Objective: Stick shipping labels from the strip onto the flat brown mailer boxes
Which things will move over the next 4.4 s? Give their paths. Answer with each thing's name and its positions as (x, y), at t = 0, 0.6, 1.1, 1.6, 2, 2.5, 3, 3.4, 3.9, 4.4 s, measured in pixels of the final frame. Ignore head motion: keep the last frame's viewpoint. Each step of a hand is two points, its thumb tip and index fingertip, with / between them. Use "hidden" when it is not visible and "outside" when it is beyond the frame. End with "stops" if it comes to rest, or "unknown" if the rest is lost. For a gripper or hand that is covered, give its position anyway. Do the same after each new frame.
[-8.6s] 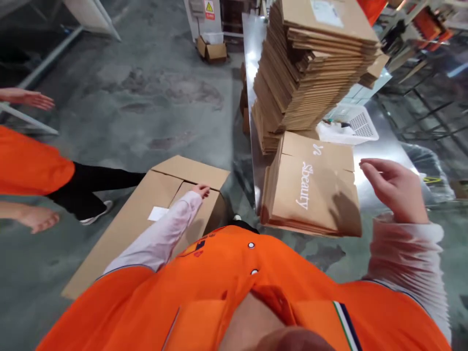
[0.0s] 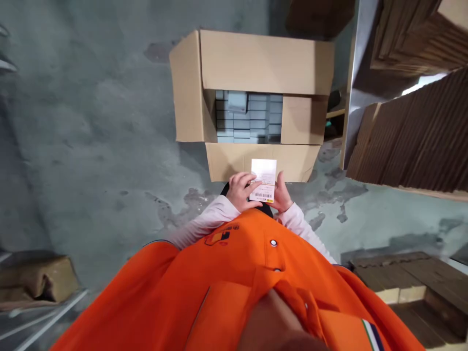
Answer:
stack of white shipping labels: (263, 180) (261, 167) (268, 167) (263, 164) (267, 177) (263, 182) (254, 175) (256, 173) stops
left hand: (263, 206)/(261, 184) (259, 199)/(256, 166) (258, 176)/(254, 171) (266, 182)/(257, 174) (263, 203)/(260, 189) (255, 205)/(245, 199) (247, 198)/(243, 188) (248, 195)/(244, 186) (247, 168)/(247, 172) (248, 168)/(248, 171)
right hand: (280, 172)/(252, 172) (284, 158)/(250, 161) (316, 148)/(288, 144) (275, 148)/(256, 146) (277, 161)/(264, 157) (281, 166)/(262, 163) (271, 157)/(251, 157) (274, 156)/(253, 153) stops

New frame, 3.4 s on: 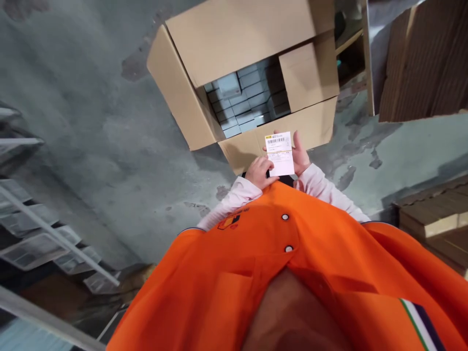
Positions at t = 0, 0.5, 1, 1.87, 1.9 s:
left hand: (278, 177)/(271, 170) (272, 154)/(272, 157) (273, 154)/(273, 156) (272, 159)/(271, 157) (271, 159)/(270, 157)
right hand: (293, 130)/(271, 136) (294, 129)/(270, 134) (292, 131)/(271, 133) (279, 139)/(265, 142) (278, 140)/(264, 144)

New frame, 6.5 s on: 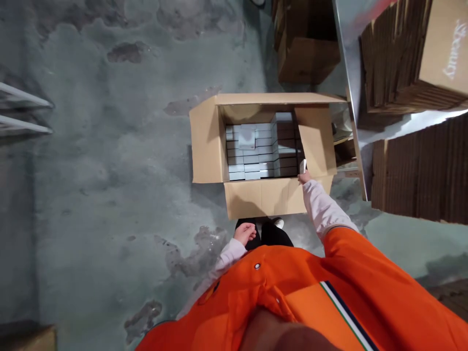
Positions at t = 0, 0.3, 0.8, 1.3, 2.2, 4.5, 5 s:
large brown cardboard carton: (257, 151) (244, 150) stops
stack of white shipping labels: (305, 166) (302, 169) (322, 216) outside outside outside outside
left hand: (258, 224)/(254, 227) (263, 226)/(259, 227) (321, 221)/(317, 217) (463, 347)/(453, 342) outside outside unknown

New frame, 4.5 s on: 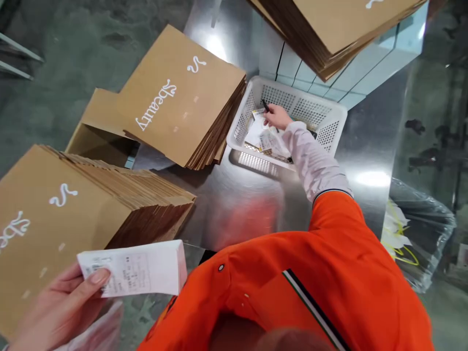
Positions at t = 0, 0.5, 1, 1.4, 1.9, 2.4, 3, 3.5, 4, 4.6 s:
stack of white shipping labels: (133, 270) (67, 285) outside outside stops
black and white pen: (266, 107) (295, 133) (24, 187) outside (37, 220) outside outside outside outside outside
right hand: (264, 123)/(262, 122) (279, 135)/(282, 133) (18, 222)/(4, 190) outside (15, 216)/(27, 211) outside outside outside outside outside

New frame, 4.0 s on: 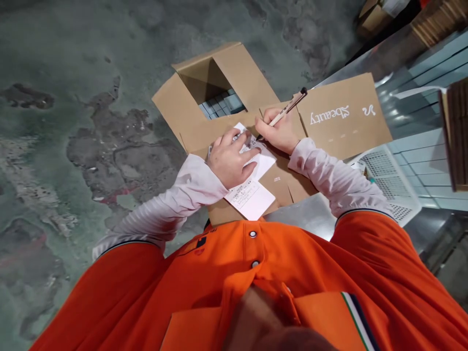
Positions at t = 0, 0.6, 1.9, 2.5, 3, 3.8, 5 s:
black and white pen: (281, 115) (323, 103) (275, 167) (271, 167) (272, 165) stops
left hand: (254, 164)/(260, 151) (241, 148)/(250, 137) (247, 202)/(248, 191) stops
right hand: (252, 116)/(269, 127) (296, 81)/(293, 110) (240, 167)/(259, 178) (238, 169)/(256, 177) (240, 167)/(259, 178) (239, 168)/(259, 177) (244, 164)/(261, 176)

